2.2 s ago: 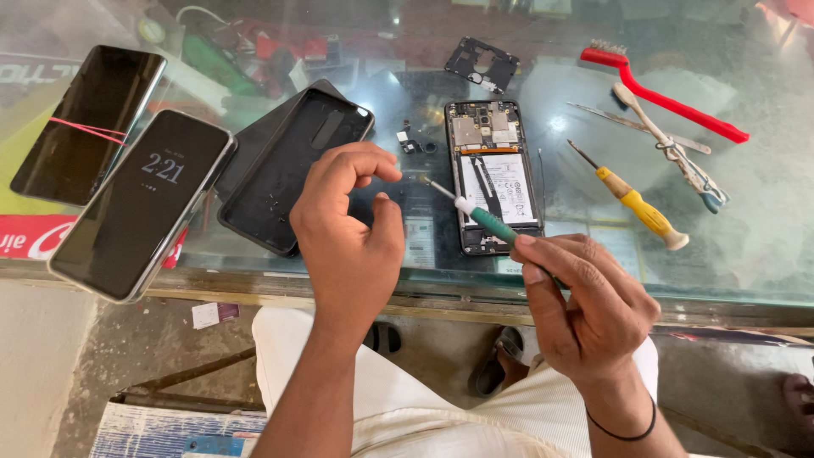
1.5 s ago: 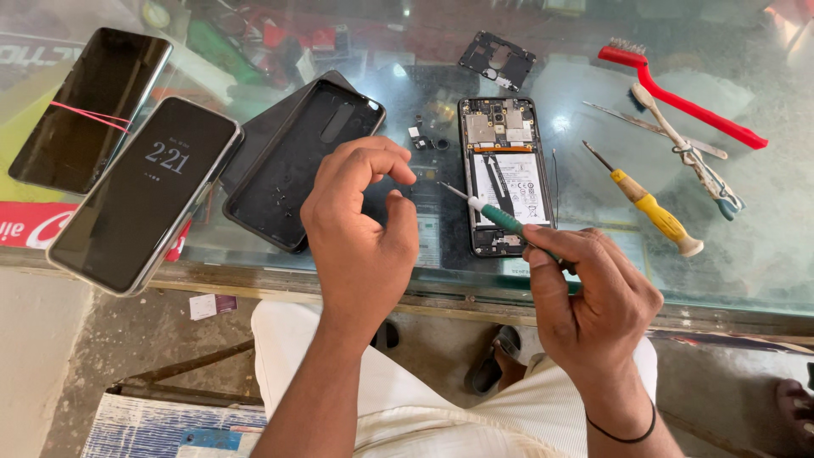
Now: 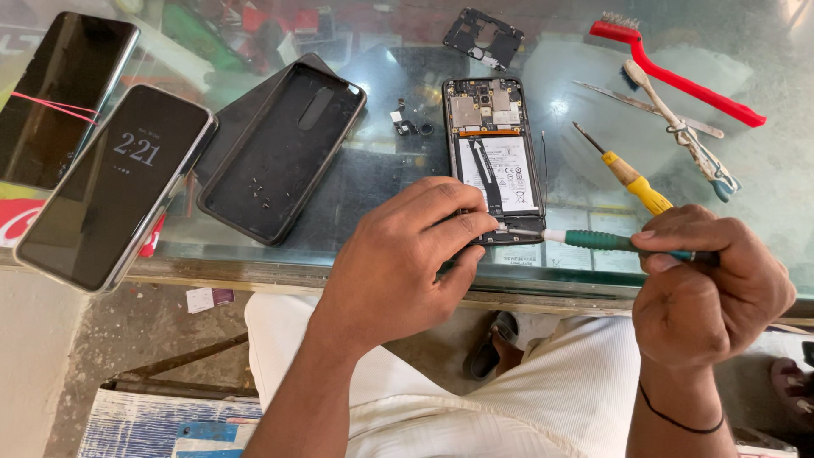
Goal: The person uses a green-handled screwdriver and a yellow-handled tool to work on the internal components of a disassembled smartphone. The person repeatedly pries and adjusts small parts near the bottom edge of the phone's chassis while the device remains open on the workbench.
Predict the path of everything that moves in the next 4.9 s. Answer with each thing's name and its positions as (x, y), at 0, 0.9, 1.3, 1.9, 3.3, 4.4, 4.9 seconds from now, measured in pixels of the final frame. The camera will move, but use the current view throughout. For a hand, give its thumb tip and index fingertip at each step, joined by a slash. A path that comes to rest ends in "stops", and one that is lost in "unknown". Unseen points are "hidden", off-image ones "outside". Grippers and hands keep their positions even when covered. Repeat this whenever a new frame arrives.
green-handled screwdriver: (596, 240) (600, 247) (600, 249) (643, 231) (590, 149) stops
yellow-handled screwdriver: (636, 183) (636, 183) (636, 183) (636, 183) (640, 182) (606, 200) (560, 198)
right hand: (674, 266)/(652, 255) (675, 258)/(652, 244) (678, 255)/(651, 243) (688, 228)/(692, 250) (647, 219)/(675, 200) (620, 199)/(687, 165) (563, 201)/(619, 127)

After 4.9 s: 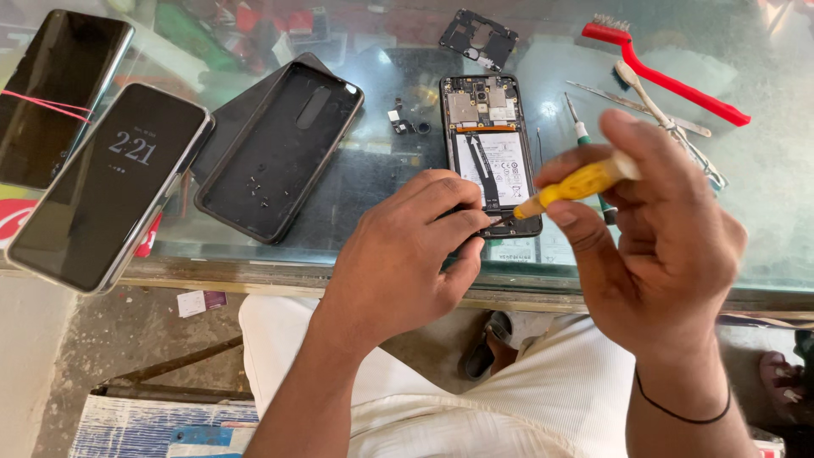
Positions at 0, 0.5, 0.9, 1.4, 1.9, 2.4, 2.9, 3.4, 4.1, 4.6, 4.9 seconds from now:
yellow-handled screwdriver: (555, 195) (540, 168) (555, 176) (543, 208) (543, 202) (546, 195) (559, 207) (554, 203) (561, 202) (556, 203) (562, 199)
right hand: (558, 198)/(613, 125) (530, 193)/(597, 117) (523, 203)/(645, 119) (530, 218)/(613, 159) (510, 214)/(627, 167) (518, 221)/(612, 160) (519, 225)/(642, 166) (537, 219)/(639, 164) (536, 219)/(661, 156) (543, 209)/(648, 162) (547, 211)/(654, 166)

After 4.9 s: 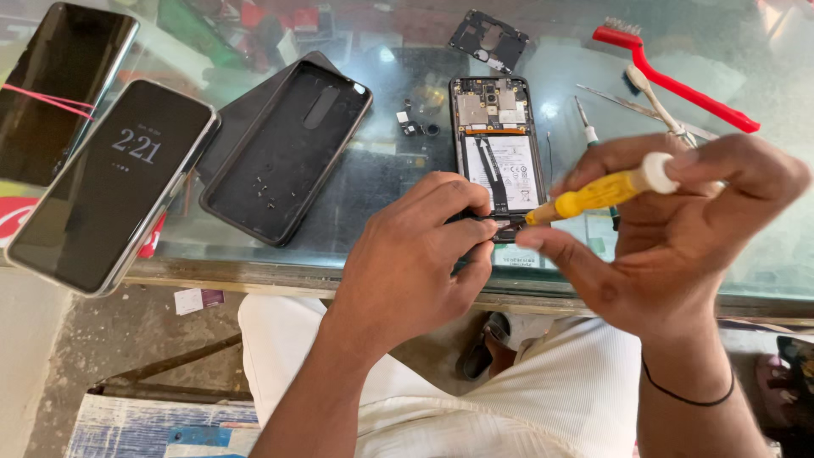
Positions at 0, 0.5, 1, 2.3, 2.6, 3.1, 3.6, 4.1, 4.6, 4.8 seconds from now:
green-handled screwdriver: (594, 148) (594, 148) (594, 148) (594, 148) (594, 148) (594, 148) (591, 163) (540, 166) (532, 190) (526, 191)
yellow-handled screwdriver: (572, 204) (581, 211) (577, 212) (662, 192) (614, 182) (576, 190) (572, 181) stops
left hand: (484, 246)/(487, 237) (484, 246)/(485, 237) (483, 248)/(486, 237) (474, 252)/(476, 227) (473, 249)/(475, 225) (476, 248)/(478, 223) (475, 247)/(476, 221) (494, 263)/(471, 242) (482, 275)/(481, 241) (481, 277)/(479, 243)
right hand: (555, 216)/(668, 172) (541, 225)/(679, 178) (539, 230)/(671, 185) (660, 188)/(719, 201) (610, 199)/(665, 221) (556, 217)/(581, 234) (607, 210)/(624, 197) (597, 196)/(590, 171) (601, 207)/(584, 189) (592, 204)/(577, 190)

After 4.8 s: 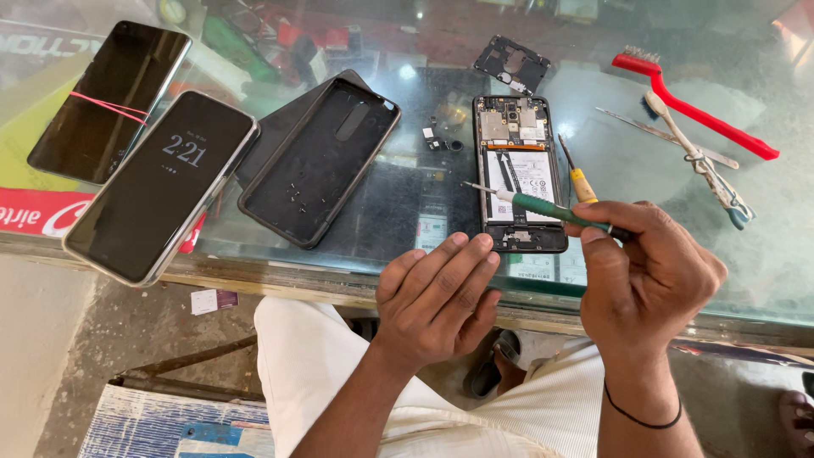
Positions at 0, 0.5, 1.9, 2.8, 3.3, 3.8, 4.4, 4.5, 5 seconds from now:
green-handled screwdriver: (543, 207) (569, 212) (617, 278) (620, 280) (621, 280) (636, 282) (718, 230) (704, 221) (684, 192)
left hand: (494, 290)/(494, 257) (491, 288)/(490, 255) (511, 291)/(504, 248) (516, 293)/(516, 243) (517, 293)/(519, 248) (517, 294)/(519, 248) (519, 291)/(513, 251) stops
right hand: (607, 224)/(593, 209) (638, 235)/(627, 217) (693, 317)/(679, 289) (686, 320)/(683, 288) (687, 317)/(682, 291) (703, 317)/(695, 296) (719, 269)/(737, 269) (692, 256)/(712, 251) (626, 258)/(641, 236)

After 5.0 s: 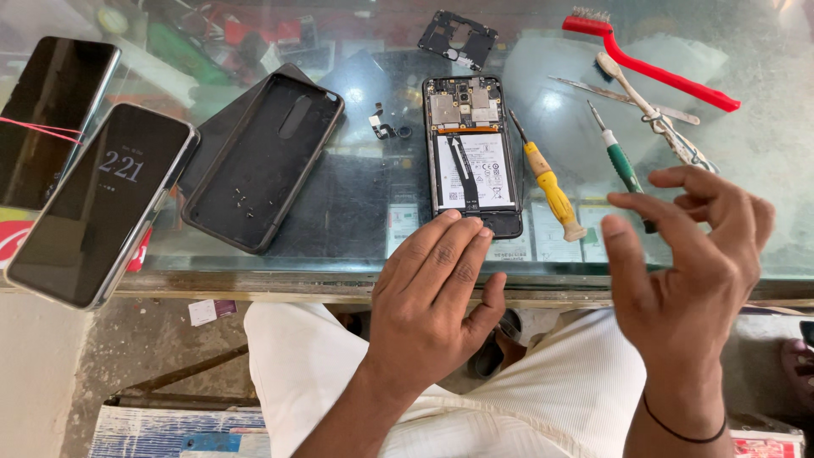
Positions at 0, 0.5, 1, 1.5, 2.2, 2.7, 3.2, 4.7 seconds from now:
yellow-handled screwdriver: (547, 179) (703, 136) (645, 157) (601, 144) (567, 161) (552, 200) (541, 204) (541, 207)
right hand: (601, 227)/(614, 203) (715, 185)/(730, 152) (692, 149)/(737, 104) (574, 159)/(704, 68) (545, 175)/(645, 78) (517, 224)/(619, 128) (530, 222)/(605, 139) (541, 221)/(596, 151)

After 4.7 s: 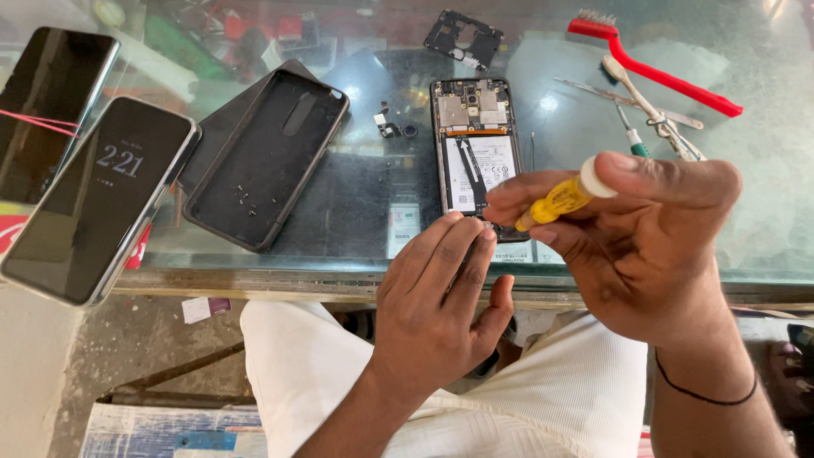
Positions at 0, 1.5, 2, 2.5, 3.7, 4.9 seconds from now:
yellow-handled screwdriver: (547, 209) (545, 209) (553, 218) (561, 228) (631, 175) (569, 191)
left hand: (501, 277)/(486, 233) (505, 276)/(489, 231) (508, 279)/(491, 235) (504, 280)/(490, 236) (461, 255)/(457, 227) (447, 261)/(443, 232)
right hand: (545, 223)/(604, 154) (523, 217)/(617, 156) (565, 227)/(619, 151) (561, 234)/(641, 217) (634, 182)/(678, 175) (624, 222)/(662, 205)

